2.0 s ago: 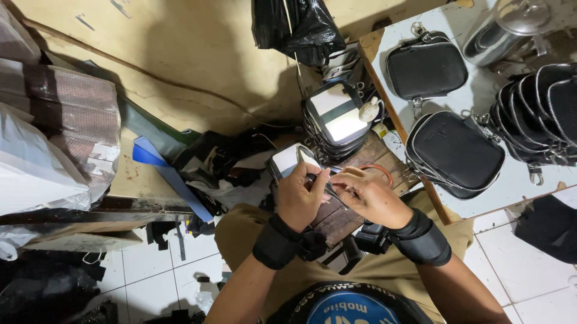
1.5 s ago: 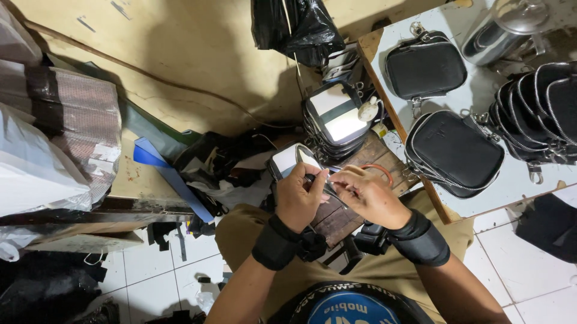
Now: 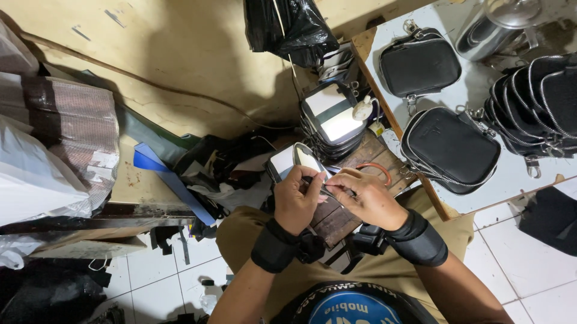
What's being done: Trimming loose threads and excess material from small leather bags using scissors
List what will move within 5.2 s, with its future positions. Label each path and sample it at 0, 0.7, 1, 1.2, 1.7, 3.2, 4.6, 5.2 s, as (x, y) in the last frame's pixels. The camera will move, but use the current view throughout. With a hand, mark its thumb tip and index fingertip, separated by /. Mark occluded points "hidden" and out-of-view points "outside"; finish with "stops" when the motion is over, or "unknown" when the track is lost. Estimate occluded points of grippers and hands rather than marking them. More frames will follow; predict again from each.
white zippered pouch panel with black stripe: (313, 172) (311, 173) (311, 173) (312, 173) (312, 173) (304, 172) (294, 164) (295, 164)
large scissors with orange handles: (360, 171) (360, 171) (360, 171) (360, 171) (360, 171) (356, 178) (352, 202) (353, 204)
left hand: (324, 176)/(319, 180) (323, 174)/(317, 179) (326, 175)/(318, 180) (325, 174)/(319, 179) (323, 175)/(317, 179) (301, 166)/(300, 169) (300, 163)/(297, 165) (299, 163)/(296, 165)
right hand: (334, 189)/(331, 188) (335, 188)/(336, 188) (336, 187)/(338, 190) (339, 183)/(341, 185) (344, 178)/(343, 179) (365, 191)/(360, 172) (369, 211)/(358, 219) (366, 212)/(357, 222)

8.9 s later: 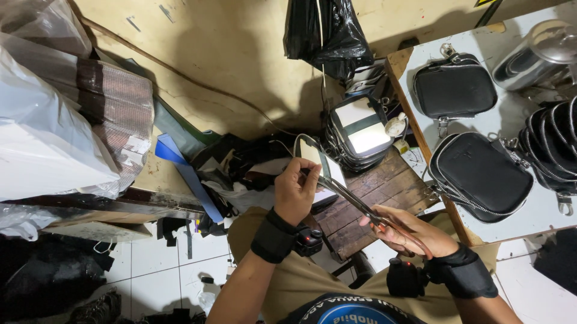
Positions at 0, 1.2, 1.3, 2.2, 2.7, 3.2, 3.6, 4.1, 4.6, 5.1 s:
large scissors with orange handles: (371, 214) (370, 214) (370, 214) (372, 215) (371, 214) (370, 214) (382, 196) (373, 215) stops
right hand: (384, 225)/(371, 230) (382, 224)/(370, 230) (381, 225)/(369, 230) (383, 224)/(370, 229) (382, 225)/(371, 230) (378, 225)/(368, 230) (397, 212)/(373, 210) (386, 227)/(373, 232) stops

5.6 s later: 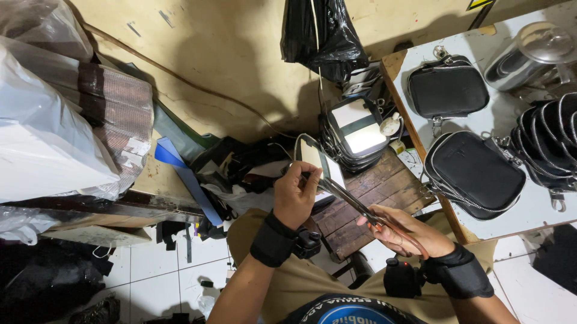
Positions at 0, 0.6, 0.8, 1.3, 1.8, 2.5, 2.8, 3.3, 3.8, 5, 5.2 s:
white zippered pouch panel with black stripe: (319, 169) (318, 168) (318, 168) (316, 169) (327, 174) (329, 193) (328, 204) (306, 190) (309, 189) (316, 190) (320, 190)
large scissors with orange handles: (368, 214) (367, 214) (368, 214) (370, 216) (378, 189) (382, 182) (370, 186) (369, 192) (372, 196) (367, 197) (367, 198)
left hand: (319, 172)/(317, 173) (319, 171)/(315, 172) (319, 172)/(315, 173) (317, 170)/(314, 172) (325, 180)/(320, 181) (314, 206)/(299, 169) (316, 187)/(310, 178) (287, 183)/(283, 179) (292, 179)/(286, 177) (301, 181)/(297, 176) (303, 183)/(301, 172)
right hand: (377, 223)/(368, 230) (379, 225)/(368, 230) (377, 223)/(366, 231) (382, 226)/(370, 231) (380, 193)/(369, 197) (362, 200)/(366, 181) (355, 200)/(360, 189) (369, 206)/(373, 191) (374, 210)/(381, 196) (368, 209)/(369, 191) (369, 208)/(371, 192)

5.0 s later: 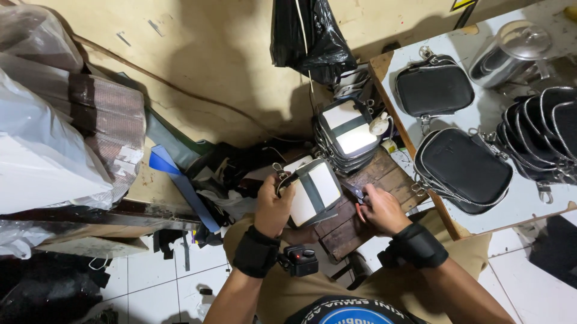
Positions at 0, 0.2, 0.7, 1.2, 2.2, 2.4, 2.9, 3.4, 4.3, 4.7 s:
white zippered pouch panel with black stripe: (311, 193) (315, 192) (321, 189) (329, 190) (329, 192) (332, 192) (329, 194) (328, 196) (333, 199) (333, 198)
left hand: (296, 184)/(292, 180) (298, 186)/(296, 176) (308, 189)/(306, 171) (322, 194)/(322, 176) (325, 194)/(322, 172) (323, 193)/(321, 171) (326, 195)/(324, 173) (324, 193)/(321, 173) (322, 192)/(316, 176) (329, 190)/(324, 181)
right hand: (364, 209)/(364, 192) (365, 209)/(366, 193) (356, 199)/(358, 187) (340, 184)/(338, 176) (346, 181)/(343, 181) (350, 179)/(348, 180) (347, 185)/(346, 180) (347, 186)/(347, 185) (363, 172)/(362, 173) (344, 186)/(340, 178)

